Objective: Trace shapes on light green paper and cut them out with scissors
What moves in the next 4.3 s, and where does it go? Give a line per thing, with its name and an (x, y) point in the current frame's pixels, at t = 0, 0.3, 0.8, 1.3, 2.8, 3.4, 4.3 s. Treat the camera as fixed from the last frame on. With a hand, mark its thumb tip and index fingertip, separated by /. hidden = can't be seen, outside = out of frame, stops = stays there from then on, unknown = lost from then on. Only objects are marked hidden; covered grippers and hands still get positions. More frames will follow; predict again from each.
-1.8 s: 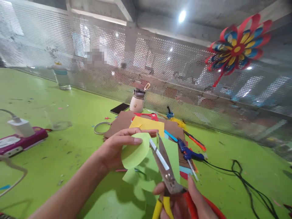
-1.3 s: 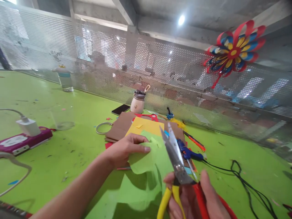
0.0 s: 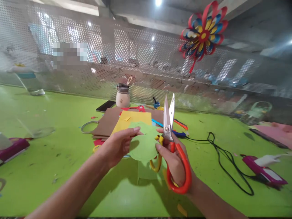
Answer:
light green paper circle: (144, 144) (145, 137) (126, 122) (137, 129) (136, 131) stops
scissors with red and yellow handles: (168, 141) (170, 136) (153, 146) (153, 147) (152, 151) stops
left hand: (142, 132)/(148, 137) (150, 139)/(152, 137) (133, 121)/(134, 119) (143, 129)/(142, 130) (141, 129)/(143, 132) (141, 130)/(144, 128) (142, 130)/(142, 129)
right hand: (157, 143)/(159, 131) (159, 139)/(162, 126) (153, 146)/(145, 142) (152, 154)/(144, 144) (150, 156)/(145, 148) (150, 157)/(145, 148) (150, 157)/(143, 152)

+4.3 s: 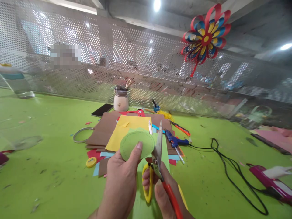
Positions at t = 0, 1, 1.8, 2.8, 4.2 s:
left hand: (145, 143)/(145, 142) (145, 146)/(143, 147) (143, 145)/(140, 138) (142, 141)/(142, 137) (141, 143)/(139, 136)
right hand: (156, 181)/(146, 170) (159, 178)/(146, 165) (160, 178)/(146, 169) (160, 176)/(145, 168) (161, 174)/(145, 171)

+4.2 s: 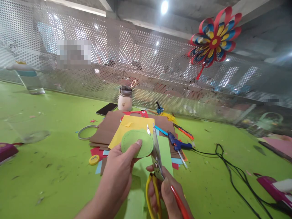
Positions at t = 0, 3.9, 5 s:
light green paper circle: (137, 144) (133, 142) (150, 152)
scissors with red and yellow handles: (159, 172) (159, 172) (176, 158)
left hand: (146, 143)/(143, 137) (142, 139)/(142, 137) (159, 154)/(159, 149)
right hand: (164, 177)/(147, 172) (165, 172)/(150, 172) (163, 161)/(166, 142)

